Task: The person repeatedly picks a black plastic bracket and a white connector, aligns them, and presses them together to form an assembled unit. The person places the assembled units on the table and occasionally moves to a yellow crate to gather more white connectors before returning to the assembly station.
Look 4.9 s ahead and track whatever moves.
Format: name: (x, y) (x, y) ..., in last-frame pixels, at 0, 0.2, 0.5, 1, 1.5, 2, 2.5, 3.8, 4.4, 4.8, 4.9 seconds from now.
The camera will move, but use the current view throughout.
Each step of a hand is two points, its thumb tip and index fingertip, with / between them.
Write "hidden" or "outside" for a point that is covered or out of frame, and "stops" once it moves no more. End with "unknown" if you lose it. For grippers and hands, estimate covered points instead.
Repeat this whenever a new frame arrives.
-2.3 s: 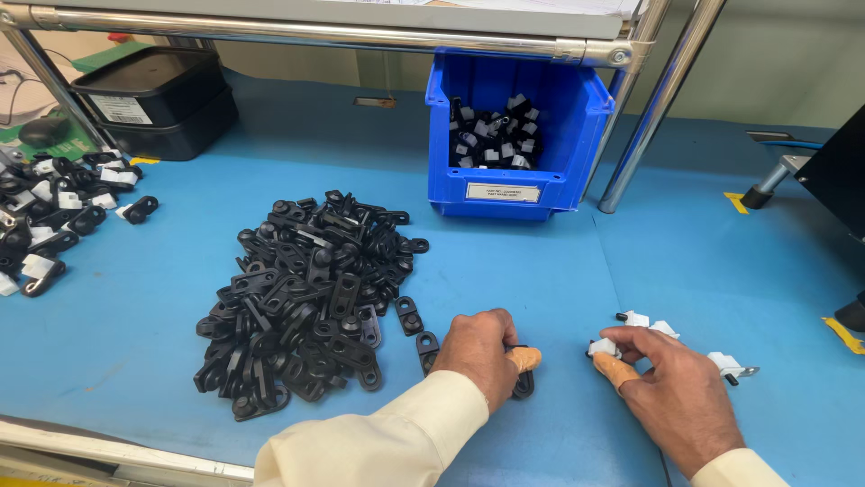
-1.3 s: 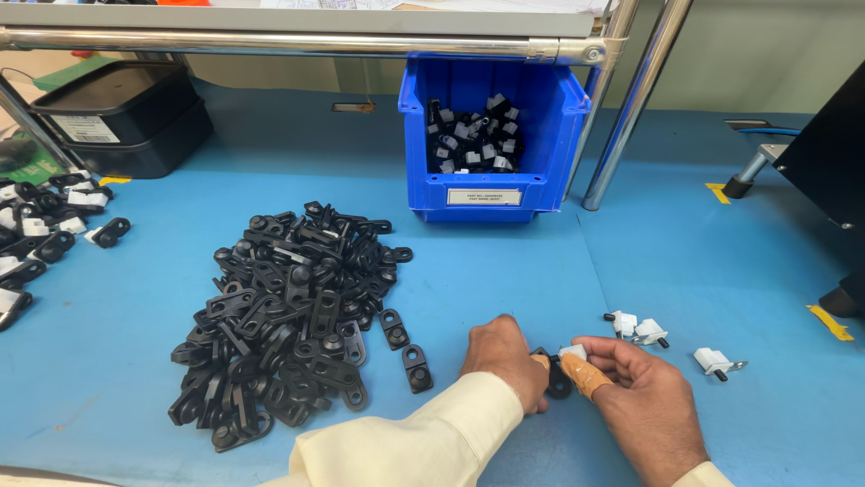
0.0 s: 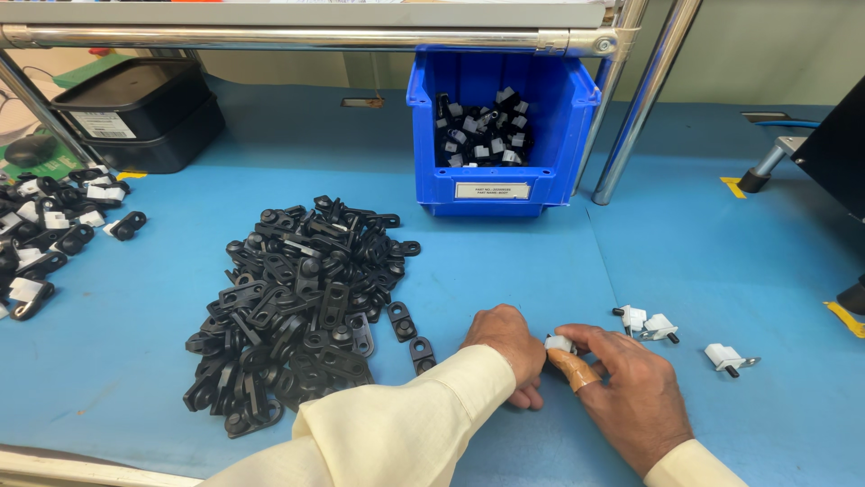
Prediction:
black plastic bracket: hidden hidden (552, 363) (540, 347) (552, 364) (558, 366) (530, 342) (537, 337) (536, 338) (538, 342) (542, 350)
white connector with metal tab: (558, 345) (556, 355) (552, 344) (551, 339) (550, 341) (544, 336) (539, 332) (545, 331) (547, 335) (549, 339) (557, 352)
left hand: (528, 353)/(531, 374) (528, 350)/(531, 367) (531, 340)/(527, 351) (532, 367)/(526, 361) (528, 353)/(537, 357) (547, 366)/(548, 368) (550, 347)/(534, 322) (556, 356)/(543, 324) (548, 361)/(539, 334) (559, 360)/(538, 338) (569, 371)/(541, 346)
right hand: (571, 370)/(563, 326) (562, 368)/(556, 335) (553, 356)/(555, 330) (572, 352)/(546, 329) (548, 340)/(540, 327) (563, 332)/(558, 332) (568, 314)/(562, 327) (577, 353)/(567, 361) (589, 360)/(573, 360) (591, 358)/(575, 354) (586, 354)/(577, 364)

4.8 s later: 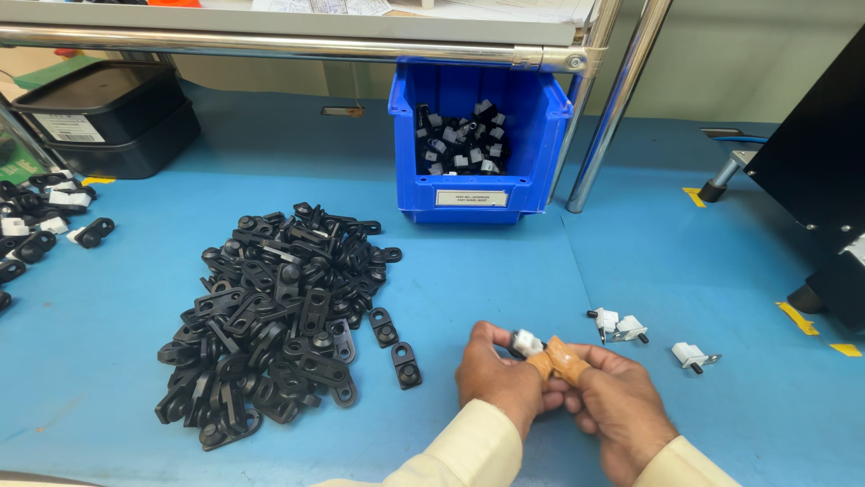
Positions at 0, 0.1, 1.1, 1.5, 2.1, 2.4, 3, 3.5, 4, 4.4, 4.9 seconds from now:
black plastic bracket: (516, 346) (520, 355) (558, 326) (548, 327) (551, 344) (554, 349) (554, 344) (546, 347) (510, 284) hidden hidden
white connector with metal tab: (527, 344) (535, 356) (561, 325) (548, 327) (555, 347) (554, 358) (558, 349) (550, 340) (524, 276) hidden hidden
black plastic bracket: (406, 365) (406, 365) (406, 365) (406, 365) (406, 365) (406, 365) (406, 365) (406, 365) (406, 365) (405, 350) (420, 339)
left hand: (537, 364)/(516, 343) (546, 374)/(519, 350) (543, 363)/(551, 338) (548, 334)/(544, 344) (560, 355)/(548, 359) (565, 365)/(544, 362) (561, 367)/(548, 347) (548, 365)/(539, 338) (498, 379)/(484, 375) (429, 364)/(394, 329) (420, 363)/(393, 301)
right hand: (566, 361)/(552, 357) (563, 357)/(554, 367) (582, 349)/(568, 340) (589, 343)/(571, 352) (581, 355)/(564, 345) (596, 348)/(578, 341) (590, 343)/(572, 336) (581, 329)/(563, 332) (552, 273)/(542, 276) (646, 319)/(640, 293) (654, 347)/(654, 326)

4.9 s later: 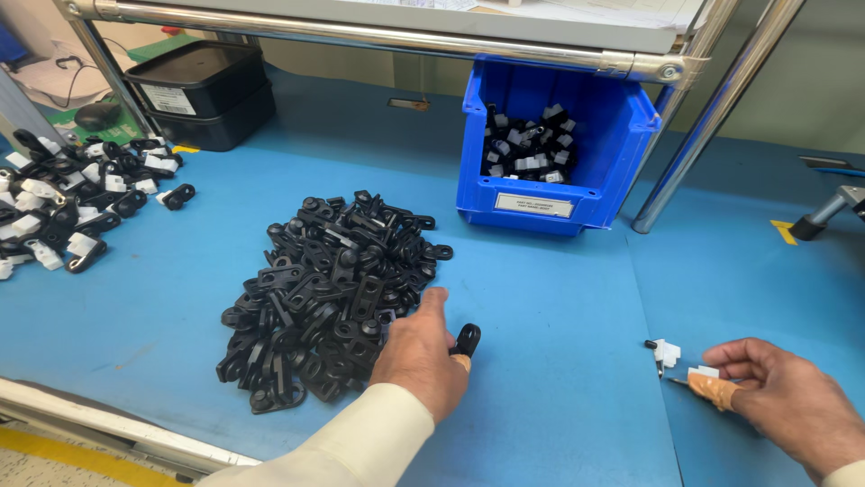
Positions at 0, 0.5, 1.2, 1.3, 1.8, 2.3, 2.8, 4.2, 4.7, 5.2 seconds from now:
black plastic bracket: (466, 342) (515, 347) (534, 360) (526, 373) (535, 386) (526, 399) (533, 410) (573, 408) (568, 398) (564, 390)
white connector with metal tab: (704, 375) (601, 375) (605, 356) (606, 358) (605, 357) (605, 357) (603, 355) (588, 380) (578, 386) (573, 386)
left hand: (459, 365)/(438, 299) (501, 362)/(500, 333) (497, 344)/(510, 333) (499, 347)/(521, 320) (517, 367)/(526, 335) (504, 414)/(533, 387) (523, 423)/(528, 397) (563, 394)/(540, 396) (544, 379)/(542, 398) (549, 373)/(547, 384)
right hand: (711, 389)/(714, 366) (599, 385)/(590, 367) (609, 381)/(602, 335) (608, 382)/(612, 336) (613, 388)/(613, 340) (605, 375)/(612, 339) (604, 374)/(616, 337) (578, 393)/(591, 364) (584, 411)/(586, 364) (576, 396)/(569, 368)

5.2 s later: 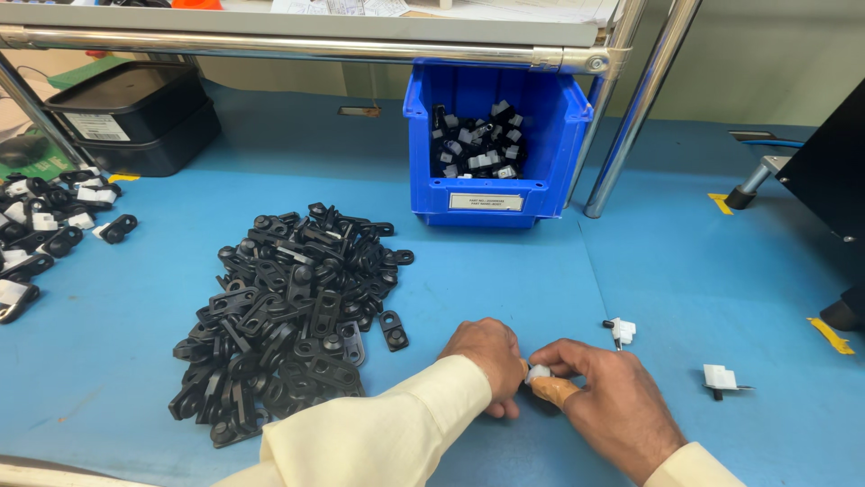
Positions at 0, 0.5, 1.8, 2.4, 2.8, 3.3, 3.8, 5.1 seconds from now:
black plastic bracket: (530, 378) (526, 370) (533, 383) (535, 381) (525, 361) (539, 377) (548, 383) (544, 361)
white connector with metal tab: (539, 373) (539, 364) (540, 357) (540, 353) (540, 351) (542, 360) (548, 369) (551, 362)
left hand: (520, 364)/(519, 374) (514, 397)/(511, 393) (516, 370)/(523, 384) (517, 391)/(516, 387) (539, 380)/(527, 350) (540, 377)/(537, 344) (551, 393)/(552, 353) (547, 386)/(546, 352)
right hand: (547, 382)/(538, 356) (568, 392)/(541, 345) (563, 376)/(541, 342) (551, 363)/(540, 350) (539, 359)/(540, 343) (571, 368)/(560, 366) (582, 380)/(564, 379) (577, 390)/(564, 381)

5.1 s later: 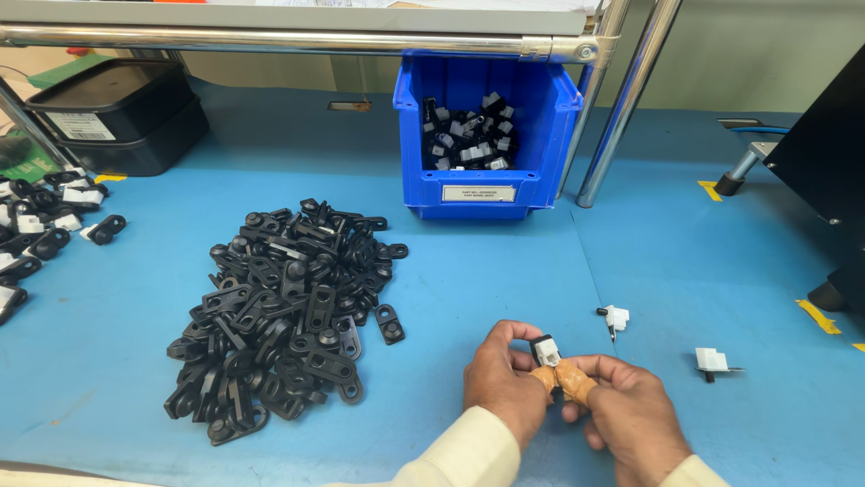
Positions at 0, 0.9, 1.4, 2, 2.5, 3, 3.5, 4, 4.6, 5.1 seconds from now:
black plastic bracket: (539, 350) (535, 349) (557, 360) (556, 350) (563, 335) (560, 331) (561, 331) (548, 326) (563, 344) (573, 345)
white connector with metal tab: (546, 352) (544, 351) (560, 356) (565, 350) (565, 334) (560, 330) (561, 329) (551, 325) (574, 341) (576, 344)
left hand: (543, 375)/(541, 342) (550, 372)/(532, 335) (536, 361)/(540, 355) (542, 375)/(547, 356) (554, 364)/(558, 351) (553, 352)/(551, 347) (548, 355)/(551, 347) (541, 331)/(535, 341) (568, 355)/(552, 352) (560, 346)/(551, 351)
right hand: (572, 378)/(559, 371) (571, 374)/(558, 368) (594, 333)/(573, 349) (601, 358)/(580, 344) (595, 349)/(577, 345) (603, 359)/(575, 341) (592, 367)/(569, 348) (583, 381)/(565, 347) (598, 329)/(584, 336) (587, 366)/(583, 318)

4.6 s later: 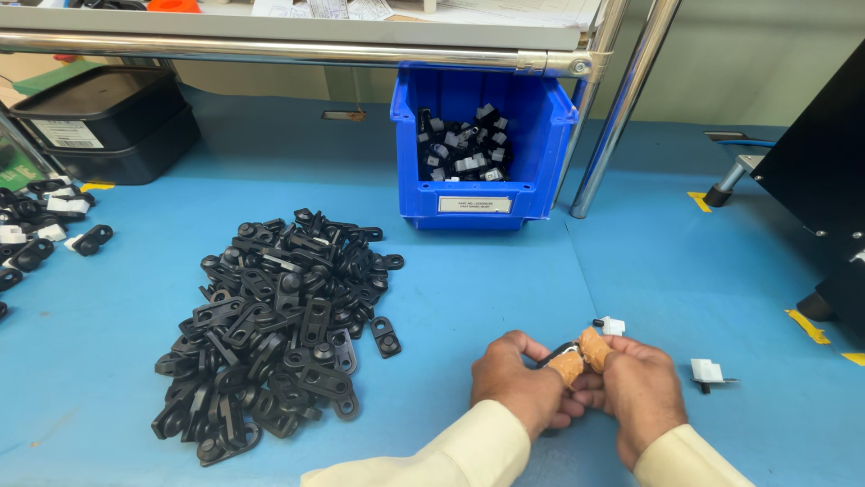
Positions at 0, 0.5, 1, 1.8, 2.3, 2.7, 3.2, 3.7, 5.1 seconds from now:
black plastic bracket: (385, 337) (385, 337) (385, 337) hidden hidden (472, 352) (474, 306) (495, 360) (524, 374)
white connector with metal tab: (612, 326) (612, 326) (612, 326) hidden hidden (658, 335) (579, 354) stops
left hand: (563, 365)/(548, 362) (555, 357)/(547, 362) (564, 375)/(552, 333) (397, 317)/(385, 313) (414, 337)/(410, 307) (454, 373)/(459, 326) (445, 339)/(466, 303) (479, 357)/(488, 321) (511, 353)/(495, 354)
right hand: (593, 339)/(579, 346) (583, 376)/(578, 328) (594, 352)/(581, 335) (535, 310)/(527, 303) (536, 331)/(532, 322) (638, 337)/(646, 309) (577, 347)/(578, 336) (600, 373)/(610, 343) (574, 359)/(589, 337)

